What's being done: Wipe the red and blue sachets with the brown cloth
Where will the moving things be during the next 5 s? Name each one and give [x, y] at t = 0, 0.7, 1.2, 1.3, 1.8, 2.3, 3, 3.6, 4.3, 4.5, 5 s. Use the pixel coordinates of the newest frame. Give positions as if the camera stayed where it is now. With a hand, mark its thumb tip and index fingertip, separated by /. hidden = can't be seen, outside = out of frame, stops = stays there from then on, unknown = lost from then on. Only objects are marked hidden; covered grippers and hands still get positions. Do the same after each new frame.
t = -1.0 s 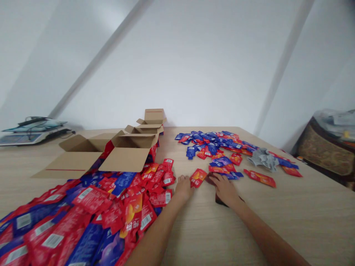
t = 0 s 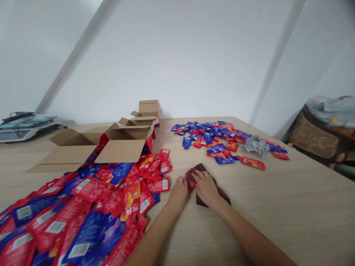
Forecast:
brown cloth: [206, 186] [214, 180] [196, 192] [202, 184] [210, 180] [209, 180] [209, 181] [204, 189] [215, 183] [215, 184] [201, 197]
red sachet: [192, 183] [196, 178] [194, 174] [190, 184] [189, 178] [146, 168] hidden hidden hidden hidden hidden
red sachet: hidden hidden hidden hidden hidden hidden [220, 155] [192, 162] [192, 173] [194, 174] [205, 183]
left hand: [187, 188]/[189, 178] [185, 187]/[189, 183] [188, 182]/[186, 192] [189, 184]/[187, 192] [186, 180]/[185, 187] [148, 169]/[147, 172] [146, 170]/[144, 162] [179, 167]/[181, 164] [188, 170]/[187, 163] [190, 171]/[184, 164] [187, 178]/[187, 180]
right hand: [198, 183]/[192, 173] [207, 175]/[202, 167] [193, 188]/[182, 178] [199, 183]/[189, 173] [204, 178]/[196, 169] [204, 177]/[197, 168] [216, 159]/[217, 151] [197, 190]/[188, 179] [210, 176]/[206, 165] [207, 176]/[206, 165] [194, 188]/[188, 178]

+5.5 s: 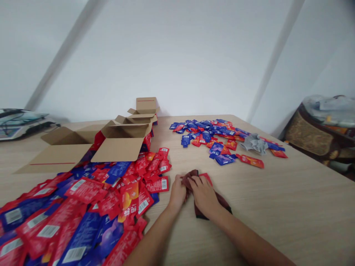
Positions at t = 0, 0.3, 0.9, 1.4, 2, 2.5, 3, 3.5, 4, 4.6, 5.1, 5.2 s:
brown cloth: [202, 196] [216, 187] [218, 185] [203, 195] [213, 185] [215, 183] [215, 183] [214, 185] [203, 190] [208, 180] [209, 177] [208, 180]
red sachet: [203, 179] [197, 181] [199, 177] [203, 176] [195, 182] [190, 178] [138, 167] hidden hidden hidden hidden hidden
blue sachet: [225, 160] [225, 160] [225, 160] [225, 160] [225, 160] [225, 160] [225, 160] [229, 158] [202, 167] [206, 166] [205, 187] [210, 191]
left hand: [187, 180]/[187, 178] [186, 179]/[187, 178] [193, 189]/[193, 177] [191, 181]/[191, 191] [189, 183]/[190, 189] [186, 177]/[184, 181] [137, 166]/[135, 170] [136, 166]/[135, 164] [178, 171]/[180, 170] [201, 184]/[199, 173] [218, 205]/[208, 195] [213, 196]/[209, 202]
right hand: [198, 187]/[189, 177] [208, 179]/[202, 170] [212, 176]/[208, 167] [198, 187]/[189, 177] [206, 180]/[199, 172] [209, 176]/[202, 169] [209, 175]/[204, 168] [215, 162]/[219, 156] [194, 196]/[189, 182] [202, 175]/[196, 166] [208, 178]/[197, 174] [209, 181]/[196, 179]

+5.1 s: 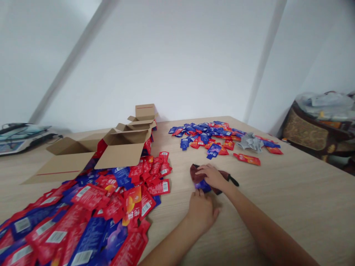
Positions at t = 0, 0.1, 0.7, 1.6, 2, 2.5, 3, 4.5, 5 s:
brown cloth: [208, 177] [207, 180] [212, 180] [212, 185] [218, 182] [206, 189] [208, 189] [203, 178] [203, 178]
blue sachet: [203, 186] [208, 189] [209, 202] [196, 185] [195, 178] [195, 175] [191, 184] hidden hidden
left hand: [217, 202]/[207, 194] [211, 194]/[208, 200] [192, 183]/[196, 183] [189, 184]/[188, 178] [190, 185]/[192, 179] [190, 181]/[192, 190] [189, 184]/[190, 190] [174, 138]/[177, 139] unknown
right hand: [207, 177]/[196, 174] [208, 180]/[195, 179] [212, 178]/[203, 175] [208, 181]/[200, 173] [216, 174]/[210, 163] [203, 186]/[191, 177] [205, 185]/[194, 177] [213, 152]/[214, 147] [215, 137]/[218, 132]

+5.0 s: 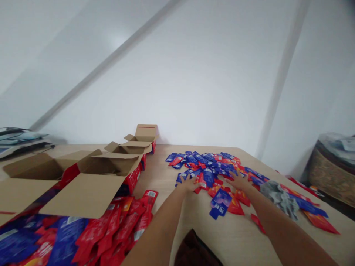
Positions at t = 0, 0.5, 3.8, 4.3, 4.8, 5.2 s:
bunch of red and blue sachets: [212, 185] [212, 208] [210, 221] [207, 210] [212, 225] [222, 244]
right hand: [225, 178]/[229, 171] [219, 199]/[220, 191] [259, 204]/[256, 196] [228, 177]/[229, 174] unknown

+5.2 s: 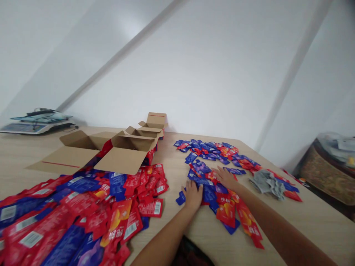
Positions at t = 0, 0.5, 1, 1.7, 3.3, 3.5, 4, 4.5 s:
brown cloth: [191, 255] [179, 265] [215, 233] [224, 225] [199, 244] [209, 236] [213, 231] [209, 235]
blue sachet: hidden hidden [187, 189] [186, 190] [182, 234] [188, 230] [186, 214] [189, 222]
bunch of red and blue sachets: [215, 194] [222, 197] stops
left hand: [200, 185]/[195, 180] [191, 202]/[190, 193] [175, 203]/[176, 196] [187, 200]/[184, 193] [182, 224]/[181, 220] [185, 237]/[186, 221] [183, 223]/[185, 232] [185, 224]/[183, 237]
right hand: [215, 174]/[213, 169] outside/[177, 253] [207, 221]/[200, 207] [219, 218]/[215, 204] [198, 239]/[188, 220] [208, 229]/[201, 212] [218, 221]/[215, 201] [208, 227]/[200, 211]

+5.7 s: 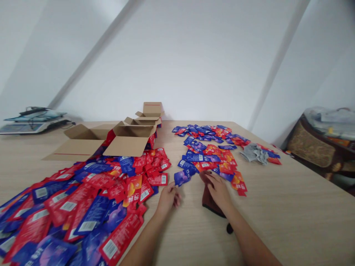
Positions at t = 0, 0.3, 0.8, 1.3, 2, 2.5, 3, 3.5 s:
brown cloth: [211, 195] [207, 193] [197, 196] [207, 196] [195, 195] [204, 195] [204, 194] [192, 200]
blue sachet: [182, 177] [192, 188] [186, 186] [191, 189] [185, 190] [138, 164] [107, 165] [107, 165]
blue sachet: [188, 167] [188, 167] [188, 167] [188, 167] [188, 167] [188, 167] [190, 167] [198, 181]
left hand: [180, 185]/[182, 185] [179, 184]/[179, 180] [188, 188]/[191, 190] [188, 184]/[186, 188] [185, 180]/[191, 178] [140, 162]/[145, 161] [185, 162]/[183, 163] [188, 187]/[190, 186]
right hand: [212, 183]/[207, 175] [209, 181]/[206, 170] [194, 188]/[189, 179] [207, 184]/[202, 176] [196, 189]/[189, 179] [202, 186]/[197, 177] [203, 186]/[197, 178] [192, 192]/[182, 181]

